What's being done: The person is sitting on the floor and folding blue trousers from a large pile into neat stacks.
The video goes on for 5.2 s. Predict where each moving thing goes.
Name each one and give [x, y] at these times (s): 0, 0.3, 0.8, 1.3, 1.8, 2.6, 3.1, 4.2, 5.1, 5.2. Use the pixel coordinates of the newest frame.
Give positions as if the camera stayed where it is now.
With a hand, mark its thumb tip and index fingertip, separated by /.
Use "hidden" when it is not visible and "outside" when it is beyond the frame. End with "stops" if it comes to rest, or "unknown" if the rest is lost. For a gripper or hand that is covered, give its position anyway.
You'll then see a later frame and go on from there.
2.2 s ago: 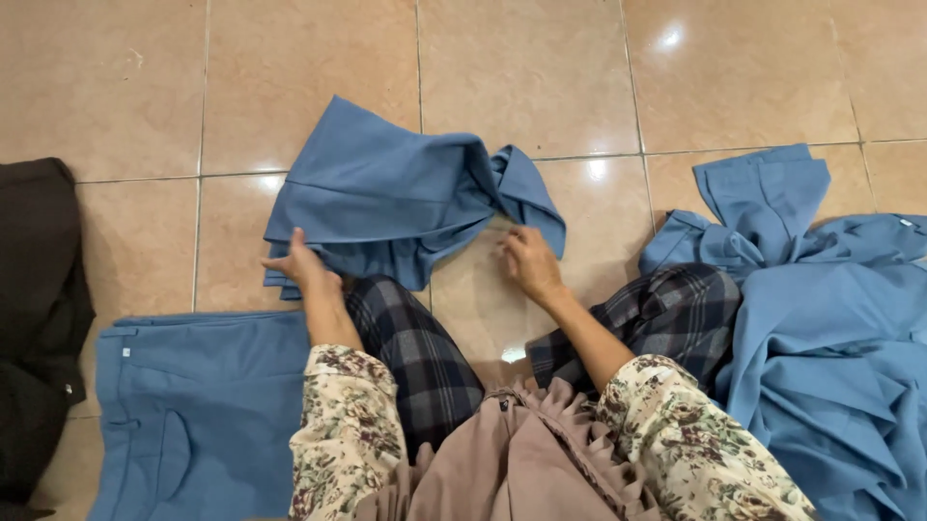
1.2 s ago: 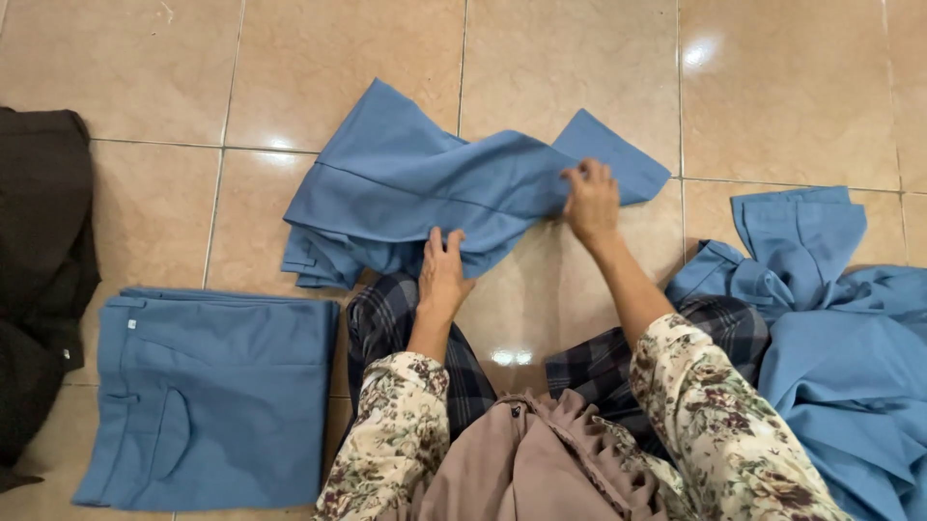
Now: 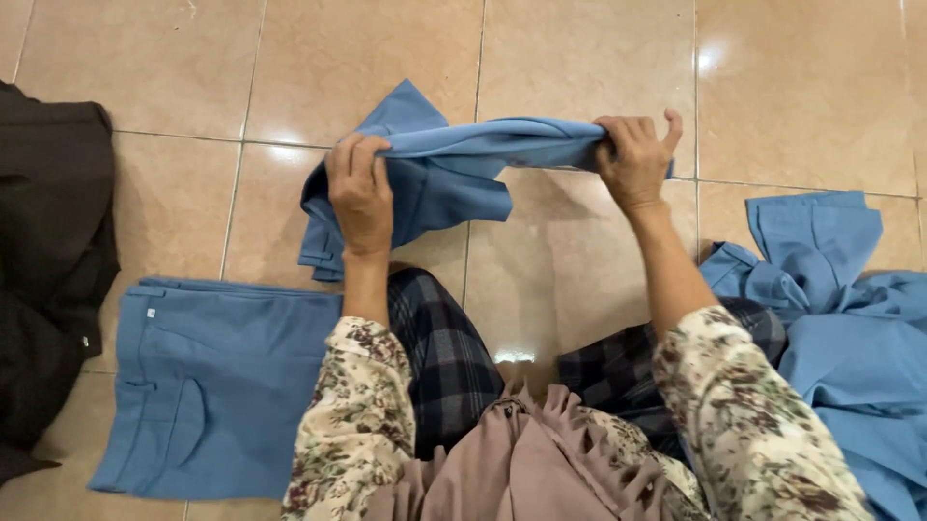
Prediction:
blue trousers: [442, 162] [457, 211] [460, 214] [431, 190] [434, 193] [463, 203] [417, 198] [429, 207] [444, 205] [442, 209]
left hand: [381, 158]/[393, 149] [433, 262]/[439, 243] [451, 248]/[454, 244] [393, 196]/[374, 168] [426, 234]/[420, 235] [491, 236]/[484, 213] [403, 217]/[384, 225] [461, 181]/[461, 189] [486, 279]/[489, 248] [475, 277]/[478, 249]
right hand: [602, 143]/[596, 124] [661, 198]/[638, 192] [648, 215]/[656, 210] [598, 191]/[605, 169] [628, 220]/[617, 204] [656, 230]/[657, 209] [607, 237]/[610, 204] [606, 235]/[611, 203] [635, 191]/[630, 188] [633, 212]/[629, 204]

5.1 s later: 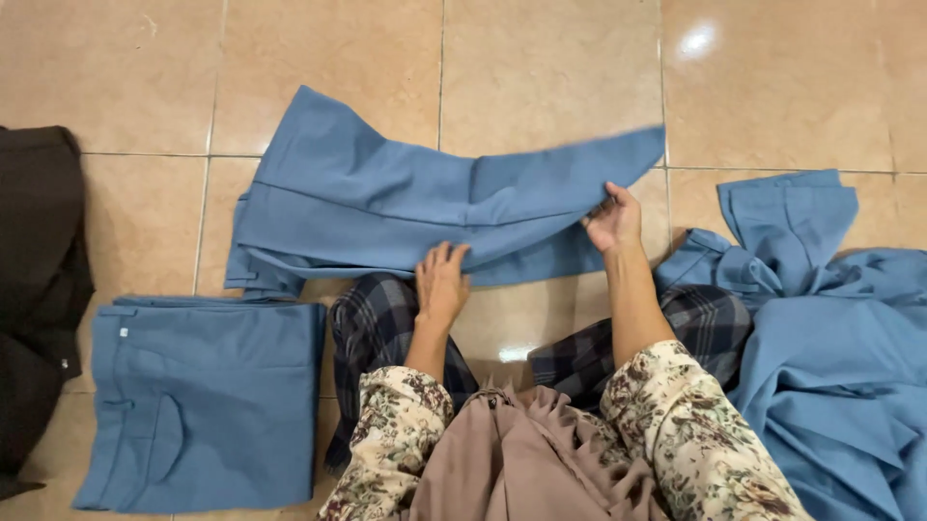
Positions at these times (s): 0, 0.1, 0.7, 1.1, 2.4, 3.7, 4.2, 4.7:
left hand: [466, 278]/[467, 247] [455, 276]/[457, 248] [466, 266]/[456, 262] [464, 242]/[468, 262] [389, 244]/[386, 254] [407, 213]/[414, 188] [421, 184]/[421, 173] [374, 173]/[374, 163]
right hand: [610, 184]/[605, 182] [609, 205]/[606, 197] [534, 206]/[533, 219] [549, 193]/[545, 211] [612, 228]/[637, 207] [625, 242]/[643, 228] [580, 211]/[597, 189] [583, 209]/[601, 188]

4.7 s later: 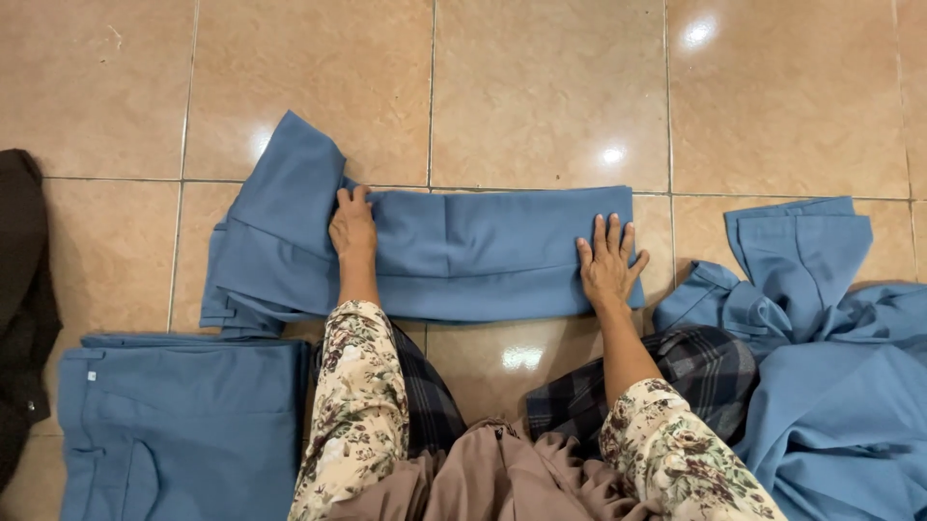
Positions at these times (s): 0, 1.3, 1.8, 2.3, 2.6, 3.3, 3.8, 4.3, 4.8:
blue trousers: [406, 249] [409, 252] [402, 246] [412, 246] [466, 240] [436, 236] [420, 233] stops
left hand: [366, 204]/[366, 194] [455, 262]/[424, 240] [457, 279]/[433, 256] [460, 287]/[435, 264] [541, 276]/[524, 246] [521, 255]/[525, 256] [441, 253]/[434, 256] [436, 262]/[410, 245] [445, 247]/[430, 248]
right hand: [582, 241]/[600, 219] [555, 248]/[568, 221] [587, 246]/[615, 224] [584, 238]/[606, 237] [761, 226]/[740, 203] [563, 202]/[565, 196] [498, 246]/[501, 224] [477, 267]/[474, 249] [616, 205]/[607, 197]

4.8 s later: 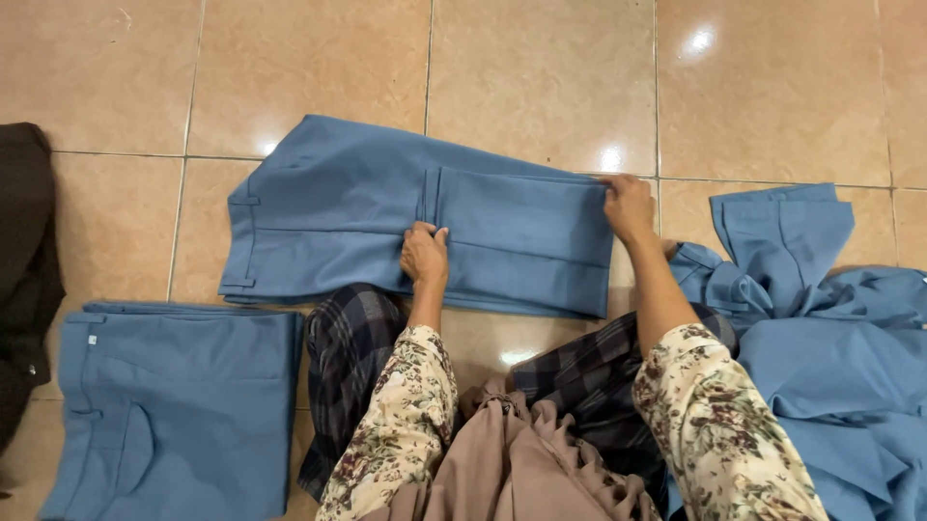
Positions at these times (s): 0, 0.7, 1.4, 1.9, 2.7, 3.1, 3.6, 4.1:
left hand: [445, 232]/[431, 232] [416, 269]/[416, 271] [518, 300]/[513, 293] [577, 306]/[570, 309] [576, 322]/[564, 326] [482, 237]/[479, 222] [489, 235]/[470, 206] [465, 229]/[449, 207]
right hand: [609, 191]/[601, 183] [606, 194]/[600, 185] [602, 191]/[598, 185] [600, 192]/[600, 187] [604, 192]/[609, 186] [591, 231]/[617, 204] [586, 211]/[603, 181] [583, 210]/[600, 186]

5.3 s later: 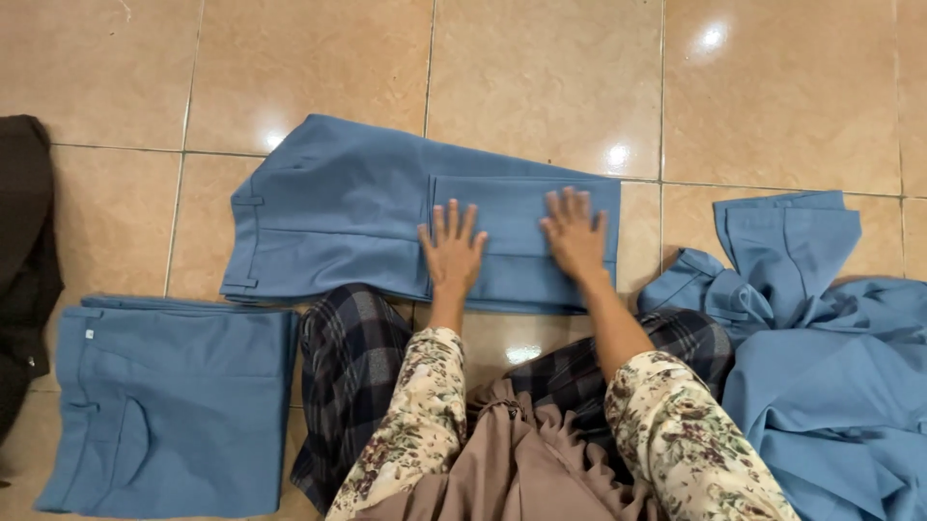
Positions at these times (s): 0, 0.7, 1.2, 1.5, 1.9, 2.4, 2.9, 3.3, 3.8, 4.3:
blue trousers: [423, 220] [436, 229] [477, 212] [562, 205] [524, 216] [511, 221] [505, 216] [499, 222] [447, 248] [486, 224]
left hand: [483, 235]/[470, 208] [468, 264]/[452, 239] [499, 254]/[483, 235] [588, 264]/[575, 247] [516, 226]/[532, 235] [444, 225]/[439, 224] [434, 247]/[404, 241] [447, 244]/[430, 252] [447, 229]/[416, 224] [408, 240]/[381, 233]
right hand: [545, 223]/[550, 195] [598, 239]/[619, 218] [642, 182]/[654, 166] [680, 171]/[697, 146] [551, 191]/[564, 170] [486, 250]/[490, 227] [495, 305]/[512, 254] [509, 302]/[522, 246] [514, 301]/[510, 270] [536, 261]/[552, 260]

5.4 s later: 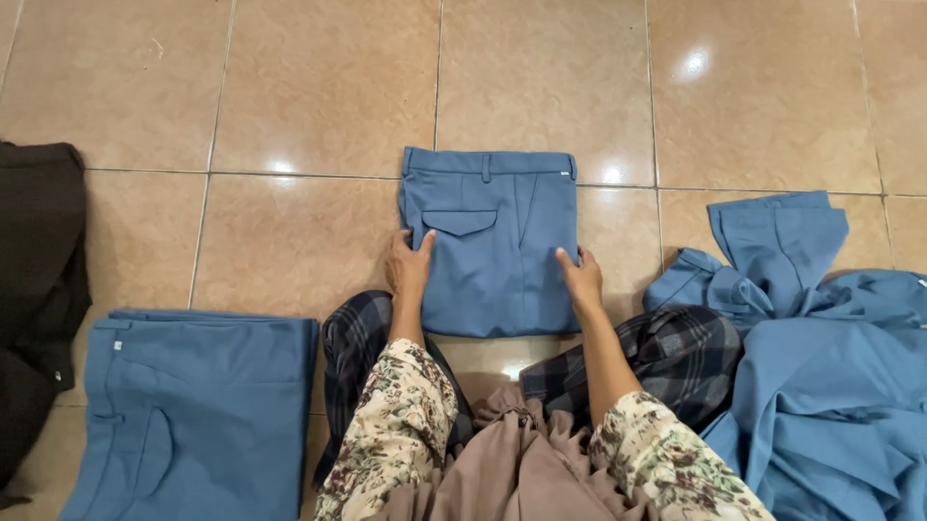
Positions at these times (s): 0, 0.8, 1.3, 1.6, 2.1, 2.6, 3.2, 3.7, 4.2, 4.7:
blue trousers: [490, 240] [516, 227] [521, 218] [518, 225] [516, 224] [516, 213] stops
left hand: [433, 234]/[409, 234] [448, 200]/[421, 196] [432, 185]/[434, 188] [457, 251]/[431, 256] [438, 272]/[429, 278] [433, 277]/[438, 282] [445, 291]/[427, 263] [530, 264]/[519, 233] [444, 278]/[437, 270] [430, 291]/[433, 294]
right hand: [559, 249]/[578, 249] [586, 190]/[594, 199] [604, 180]/[605, 184] [589, 208]/[600, 206] [584, 243]/[596, 244] [583, 257]/[596, 251] [585, 268]/[598, 257] [550, 242]/[562, 218] [610, 256]/[611, 238] [591, 277]/[601, 272]

